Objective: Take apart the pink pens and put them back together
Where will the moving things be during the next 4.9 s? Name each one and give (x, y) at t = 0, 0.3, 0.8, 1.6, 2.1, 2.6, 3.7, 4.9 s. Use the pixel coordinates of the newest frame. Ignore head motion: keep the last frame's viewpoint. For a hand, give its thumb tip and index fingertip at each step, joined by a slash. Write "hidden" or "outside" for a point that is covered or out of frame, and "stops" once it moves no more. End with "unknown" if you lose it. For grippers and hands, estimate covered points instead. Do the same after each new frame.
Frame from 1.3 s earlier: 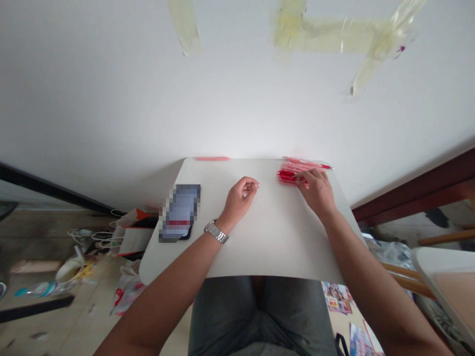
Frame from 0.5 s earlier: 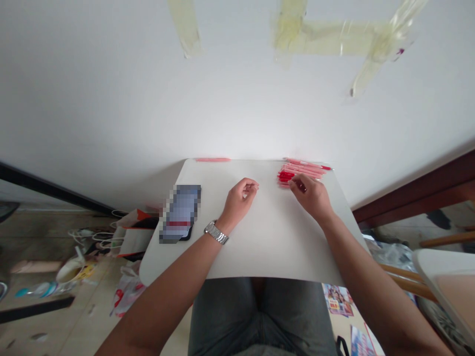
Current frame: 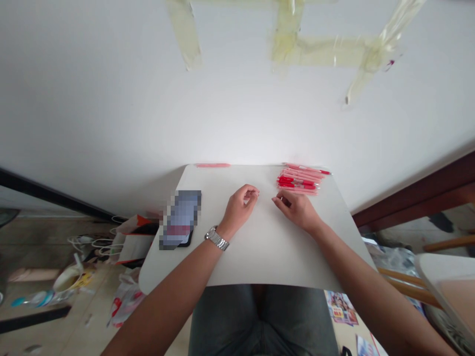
pink pen barrel: (212, 165) (212, 165) (212, 165) (221, 164) (222, 166) (236, 164) (261, 199) (268, 198)
left hand: (258, 193)/(259, 195) (259, 194)/(259, 196) (257, 193)/(258, 192) (218, 168)/(221, 166) (219, 169)/(221, 171) (237, 168)/(236, 168) (262, 194)/(258, 195) (257, 189)/(262, 188)
right hand: (274, 200)/(280, 205) (274, 198)/(280, 206) (277, 196)/(284, 204) (276, 196)/(283, 205) (276, 196)/(283, 204) (277, 196)/(282, 205) (274, 199)/(276, 205) (272, 202)/(265, 205)

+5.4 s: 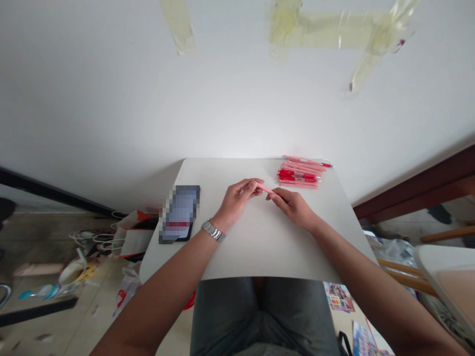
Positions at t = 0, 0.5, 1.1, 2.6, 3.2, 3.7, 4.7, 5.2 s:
right hand: (271, 196)/(268, 202) (269, 196)/(270, 199) (271, 194)/(272, 195) (274, 192)/(274, 194) (275, 191)/(273, 195) (273, 193)/(272, 193) (273, 196)/(275, 195) (273, 194)/(270, 192)

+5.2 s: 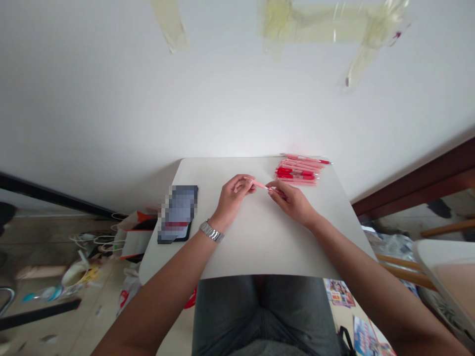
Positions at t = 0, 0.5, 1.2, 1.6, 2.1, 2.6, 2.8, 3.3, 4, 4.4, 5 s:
pink pen tip: (256, 183) (252, 180) (243, 179) (244, 182) stops
small metal pen spring: hidden hidden hidden hidden hidden hidden hidden hidden (255, 184) (248, 178) (241, 178)
left hand: (253, 181)/(254, 181) (247, 176)/(248, 178) (238, 172)/(239, 175) (246, 178)/(241, 178) (249, 183)/(247, 181) (249, 186)/(249, 185) (250, 187)/(250, 186) (252, 187)/(249, 184) (255, 186)/(255, 181) (248, 180)/(248, 179) (238, 179)/(238, 179)

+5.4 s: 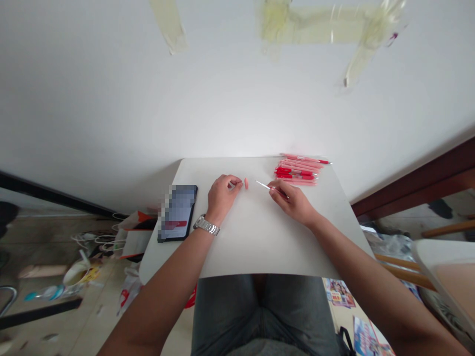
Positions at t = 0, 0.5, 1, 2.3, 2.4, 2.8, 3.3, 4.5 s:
white pen refill: (266, 186) (266, 185) (265, 185) (265, 186) (265, 186) (264, 188) (261, 190) (236, 179)
left hand: (240, 184)/(241, 185) (243, 186)/(245, 188) (243, 185)/(245, 187) (246, 180)/(247, 178) (249, 182)/(249, 180) (255, 188)/(256, 186) (259, 192)/(261, 191) (229, 169)/(230, 171)

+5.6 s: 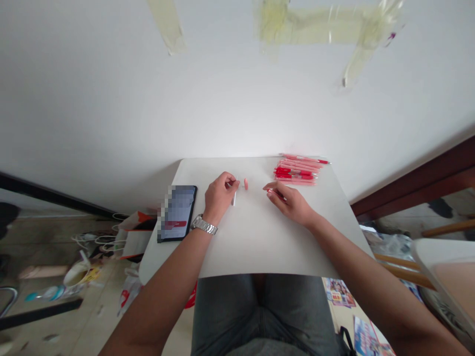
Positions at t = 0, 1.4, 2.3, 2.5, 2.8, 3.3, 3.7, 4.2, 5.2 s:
right hand: (269, 195)/(265, 192) (272, 192)/(264, 186) (274, 189)/(271, 185) stops

